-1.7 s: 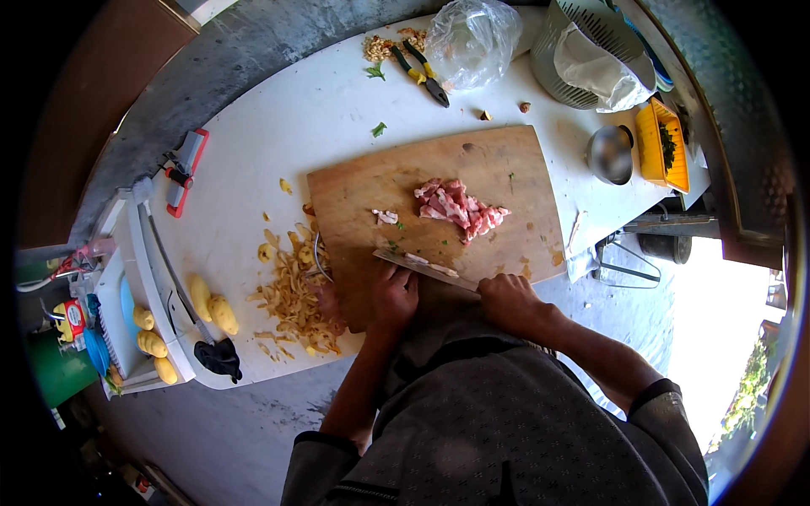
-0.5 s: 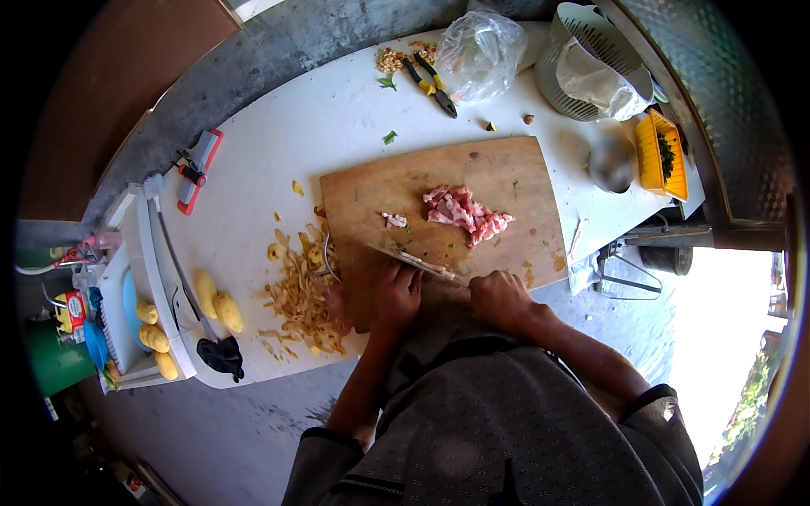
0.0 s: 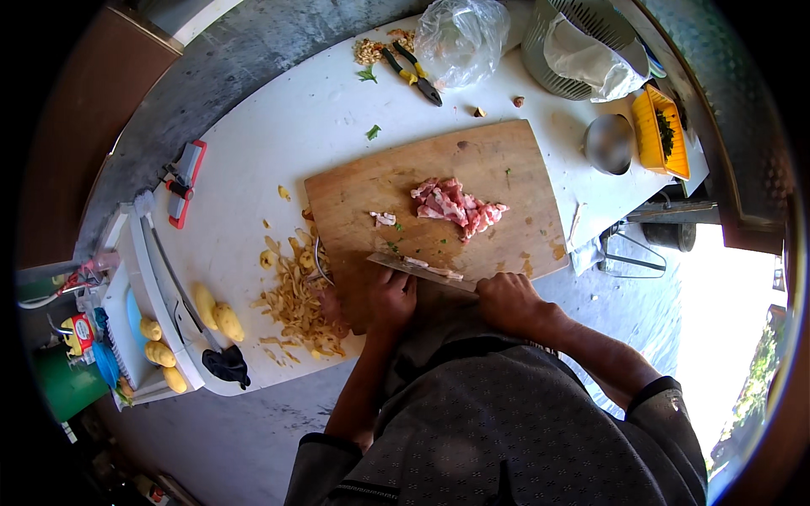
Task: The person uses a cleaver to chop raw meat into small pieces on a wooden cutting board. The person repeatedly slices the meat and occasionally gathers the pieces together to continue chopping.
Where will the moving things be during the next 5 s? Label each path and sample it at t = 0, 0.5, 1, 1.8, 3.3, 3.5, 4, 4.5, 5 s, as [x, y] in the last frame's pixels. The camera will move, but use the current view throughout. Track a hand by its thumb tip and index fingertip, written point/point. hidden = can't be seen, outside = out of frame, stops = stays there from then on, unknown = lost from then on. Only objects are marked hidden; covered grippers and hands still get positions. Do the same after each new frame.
steel cleaver: [423, 272] [376, 257] [403, 259] [377, 250] [418, 264] [421, 269] [396, 256] [396, 253] [408, 257]
pale fatty piece of meat: [428, 267] [397, 256] [411, 260] [397, 254] [424, 264] [427, 267] [410, 259] stops
right hand: [486, 300]/[488, 296] [435, 287]/[439, 280] [459, 294]/[465, 289] [431, 282]/[437, 274] [474, 295]/[475, 295] [482, 301]/[483, 299] [450, 291]/[455, 286] [448, 289]/[451, 280] [467, 298]/[470, 297]

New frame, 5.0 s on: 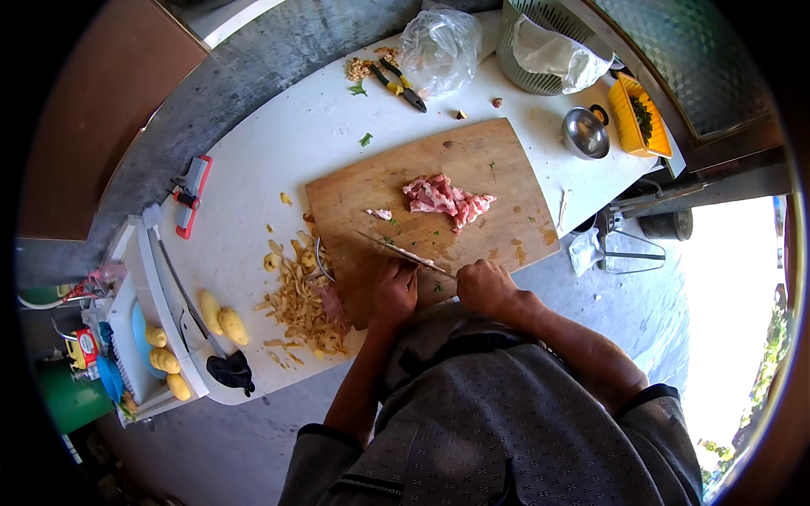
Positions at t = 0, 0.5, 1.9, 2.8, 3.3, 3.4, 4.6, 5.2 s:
steel cleaver: [405, 253] [421, 263] [430, 258] [407, 252] [414, 260] [402, 252] [430, 264] [422, 240]
pale fatty piece of meat: [411, 257] [427, 266] [415, 267] [433, 261] [433, 262] [434, 260] [432, 259] hidden
right hand: [464, 288]/[467, 288] [477, 296]/[479, 295] [486, 290]/[487, 287] [463, 286]/[464, 287] [467, 290]/[468, 288] [454, 283]/[456, 282] [482, 298]/[485, 300] [465, 274]/[469, 277]

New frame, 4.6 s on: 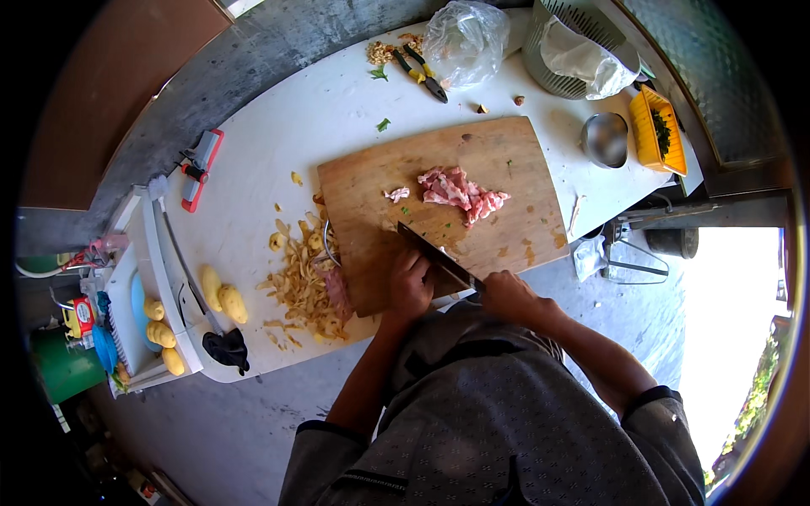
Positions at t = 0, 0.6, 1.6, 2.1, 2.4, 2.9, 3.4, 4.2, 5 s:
steel cleaver: [438, 256] [433, 231] [432, 245] [435, 237] [442, 248] [444, 219] [472, 221] [448, 258] [431, 248]
pale fatty piece of meat: [440, 250] hidden [448, 251] [449, 251] [449, 250] [450, 250] [447, 242] [468, 242] [445, 228]
left hand: [432, 270]/[431, 265] [428, 264]/[428, 262] [440, 266]/[437, 261] [432, 259]/[430, 251] [432, 257]/[428, 250] [438, 257]/[434, 244] [444, 252]/[444, 247] [399, 187]/[402, 178] [392, 195]/[399, 180]
right hand: [487, 295]/[490, 297] [473, 269]/[476, 272] [484, 286]/[486, 290] [475, 280]/[480, 282] [488, 290]/[491, 292] [487, 264]/[490, 270] [510, 271]/[512, 277] [507, 272]/[504, 256] [488, 268]/[485, 249]

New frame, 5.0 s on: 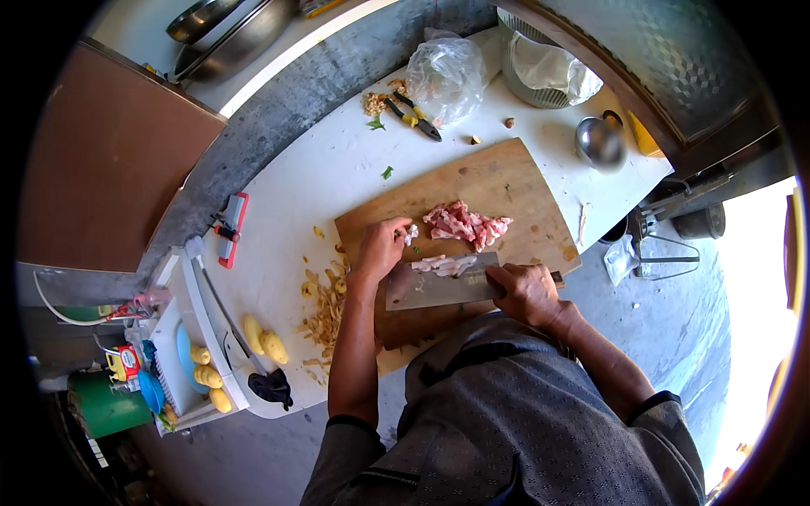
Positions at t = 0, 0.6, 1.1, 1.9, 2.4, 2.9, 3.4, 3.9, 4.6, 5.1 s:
steel cleaver: [442, 282] [442, 284] [436, 270] [438, 263] [466, 269] [505, 249] [513, 247] [496, 261] [454, 275] [441, 278]
pale fatty piece of meat: [443, 264] [437, 258] [414, 246] [406, 241] [406, 234] [400, 240] stops
red strip of raw meat: hidden hidden hidden hidden hidden [453, 218] [434, 251] [427, 287] [430, 278] [430, 273]
left hand: [404, 237]/[408, 223] [448, 267]/[454, 248] [420, 245]/[419, 241] [418, 247]/[413, 240] [406, 232]/[403, 225] [445, 234]/[454, 214] [429, 259]/[429, 247] [410, 294]/[408, 280] [437, 284]/[431, 272] [437, 284]/[433, 270]
right hand: [498, 293]/[493, 275] [485, 293]/[476, 268] [480, 282]/[471, 259] [485, 278]/[485, 261] [524, 282]/[519, 268] [547, 293]/[551, 280] [554, 292]/[558, 280] [541, 290]/[541, 279] [515, 293]/[506, 285] [499, 292]/[499, 291]

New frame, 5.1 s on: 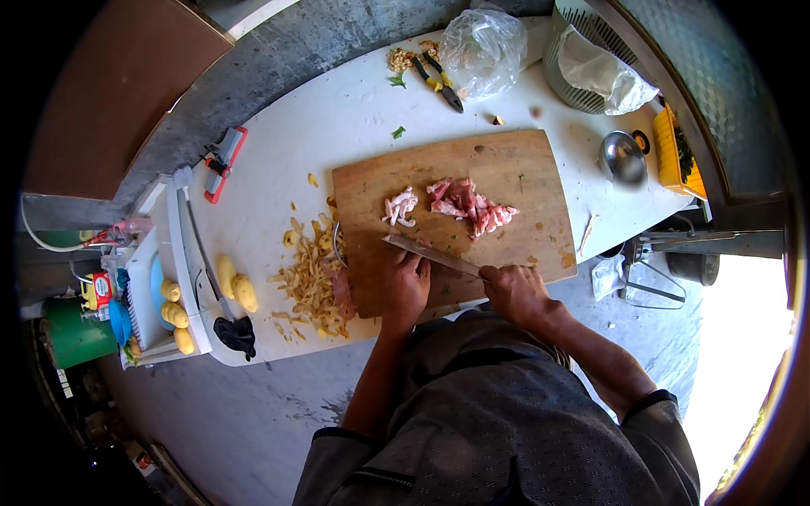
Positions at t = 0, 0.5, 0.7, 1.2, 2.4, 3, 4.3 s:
steel cleaver: [433, 254] [410, 239] [408, 243] [417, 253] [427, 259] [413, 235] [424, 259]
right hand: [490, 282]/[490, 282] [466, 274]/[469, 269] [452, 278]/[459, 263] [466, 274]/[466, 272] [476, 279]/[478, 281] [458, 260]/[460, 265] [471, 276]/[473, 277]

